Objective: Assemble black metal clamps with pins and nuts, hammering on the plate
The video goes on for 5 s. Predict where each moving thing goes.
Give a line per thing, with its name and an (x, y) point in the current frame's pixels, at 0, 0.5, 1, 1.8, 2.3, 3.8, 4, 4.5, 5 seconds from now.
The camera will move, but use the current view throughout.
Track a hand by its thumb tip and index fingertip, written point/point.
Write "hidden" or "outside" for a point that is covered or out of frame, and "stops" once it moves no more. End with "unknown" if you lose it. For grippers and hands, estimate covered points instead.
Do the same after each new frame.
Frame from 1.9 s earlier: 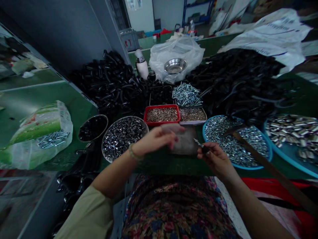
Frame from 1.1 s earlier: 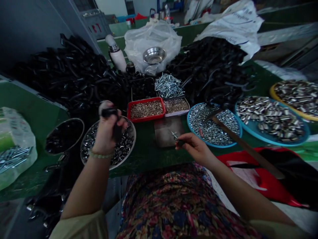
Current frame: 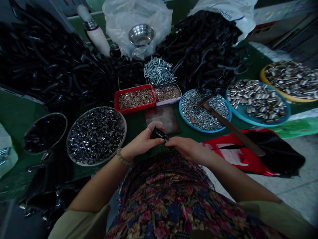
wooden-handled hammer: (226, 123) (226, 123) (226, 123) (226, 123) (226, 123) (189, 123) (219, 120) (227, 119) (227, 119)
black clamp handle: (158, 135) (160, 137) (157, 135) (158, 116) (161, 122) (161, 121) (165, 119) (163, 114) (159, 121)
left hand: (165, 140)/(164, 129) (171, 145)/(164, 130) (167, 140)/(162, 126) (165, 128)/(168, 116) (163, 128)/(161, 115) (163, 128)/(164, 116) (165, 121)/(168, 114) (168, 108)/(157, 99) (167, 119)/(159, 109)
right hand: (175, 149)/(164, 147) (173, 142)/(169, 132) (170, 141)/(167, 132) (141, 93)/(142, 95) (166, 112)/(161, 112) (182, 117)/(177, 110) (201, 112)/(201, 104) (249, 106)/(248, 102) (181, 115)/(182, 111)

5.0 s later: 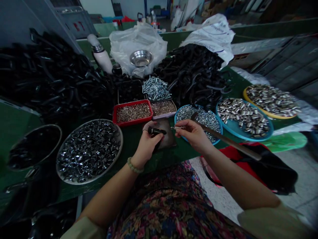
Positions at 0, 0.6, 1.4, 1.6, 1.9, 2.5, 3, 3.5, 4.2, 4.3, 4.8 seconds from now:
black clamp handle: (156, 135) (153, 136) (146, 136) (150, 139) (150, 143) (155, 151) (151, 150) (151, 152) (150, 142) stops
black curved clamp jaw arm: hidden hidden hidden hidden (185, 89) (173, 146) (180, 150) (164, 148) (154, 130) stops
shiny metal sleeve link: (178, 128) (159, 131) (151, 131) (148, 129) (145, 129) (154, 134) (156, 136) (151, 140) (163, 136) stops
left hand: (163, 133)/(155, 123) (161, 136)/(151, 120) (152, 134)/(151, 128) (149, 132)/(149, 128) (147, 131)/(148, 131) (157, 136)/(158, 135) (157, 141)/(157, 140) (152, 142)/(152, 135) (134, 109)/(136, 107) (134, 109)/(137, 108) (135, 107)/(136, 102)
right hand: (176, 130)/(176, 126) (160, 130)/(161, 129) (176, 94)/(175, 96) (177, 99)/(177, 101) (185, 91)/(180, 87) (165, 127)/(166, 136) (156, 133)/(163, 141) (158, 123)/(154, 133) (147, 107)/(146, 106) (156, 115)/(155, 116) (167, 131)/(167, 132)

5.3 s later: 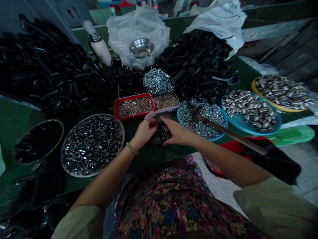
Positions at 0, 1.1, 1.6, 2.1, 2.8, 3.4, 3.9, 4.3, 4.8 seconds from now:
wooden-handled hammer: (225, 131) (199, 141) (200, 142) (205, 143) (187, 145) (200, 147) (219, 141) (203, 144) (187, 147)
black clamp handle: (158, 135) (158, 134) (155, 117) (157, 131) (155, 135) (158, 135) (154, 116) (157, 131) (156, 132)
black curved clamp jaw arm: (160, 123) (155, 124) (153, 124) (159, 123) (158, 126) (156, 125) (154, 125) (159, 123) (160, 125)
shiny metal sleeve link: (166, 131) (167, 129) (165, 118) (168, 127) (168, 132) (168, 133) (164, 119) (167, 128) (168, 131)
left hand: (157, 127)/(157, 114) (159, 137)/(161, 127) (158, 124)/(160, 121) (159, 133)/(162, 125) (157, 139)/(155, 120) (156, 140)/(164, 130) (158, 122)/(159, 122) (158, 134)/(162, 125) (158, 138)/(157, 123)
right hand: (165, 145)/(161, 118) (189, 131)/(185, 126) (189, 124)/(186, 125) (191, 126)/(186, 127) (175, 133)/(171, 130) (186, 130)/(183, 129) (193, 119)/(188, 122) unknown

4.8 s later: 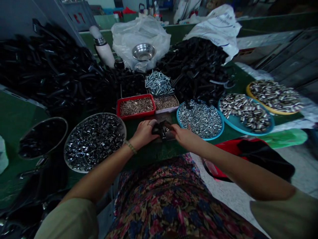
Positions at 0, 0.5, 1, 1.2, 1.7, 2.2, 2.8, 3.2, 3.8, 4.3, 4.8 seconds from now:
wooden-handled hammer: (186, 139) (225, 133) (219, 129) (219, 129) (219, 129) (219, 129) (219, 129) (219, 129) (208, 131) (191, 132) (179, 129)
black clamp handle: (157, 131) (156, 124) (154, 128) (154, 130) (155, 131) (155, 131) (155, 132) (155, 132) (154, 131) stops
black curved clamp jaw arm: (160, 125) (167, 131) (166, 133) stops
shiny metal sleeve link: (167, 131) (169, 117) (162, 124) stops
left hand: (158, 136)/(157, 123) (163, 126)/(165, 127) (159, 139)/(159, 134) (159, 132)/(158, 128) (164, 100)/(164, 101) (158, 113)/(159, 113) (159, 126)/(159, 126) (160, 128)/(160, 128) (161, 137)/(162, 131) stops
right hand: (174, 132)/(170, 130) (205, 125)/(205, 119) (191, 124)/(187, 122) (188, 127)/(183, 125) (167, 101)/(167, 102) (165, 116)/(163, 117) (163, 119)/(163, 119) (164, 120)/(163, 120) (185, 118)/(182, 111) (184, 125)/(179, 118) (172, 124)/(169, 119)

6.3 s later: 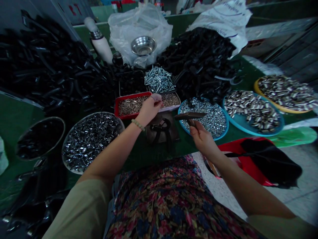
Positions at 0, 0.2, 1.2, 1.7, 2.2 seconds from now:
wooden-handled hammer: (202, 141) (202, 141) (194, 145) (202, 139) (212, 132)
left hand: (161, 103)/(164, 102) (163, 122)/(164, 122) (160, 142)/(160, 130) (139, 142)/(140, 133) (46, 135)/(46, 136)
right hand: (191, 127)/(187, 122) (191, 127)/(187, 122) (180, 133)/(175, 125) unknown

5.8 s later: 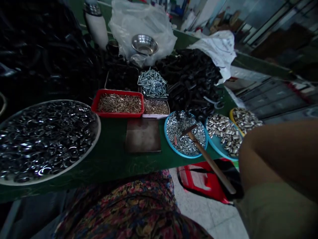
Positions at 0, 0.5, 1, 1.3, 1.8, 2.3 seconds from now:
small black knob: hidden hidden hidden hidden (117, 78) (117, 123)

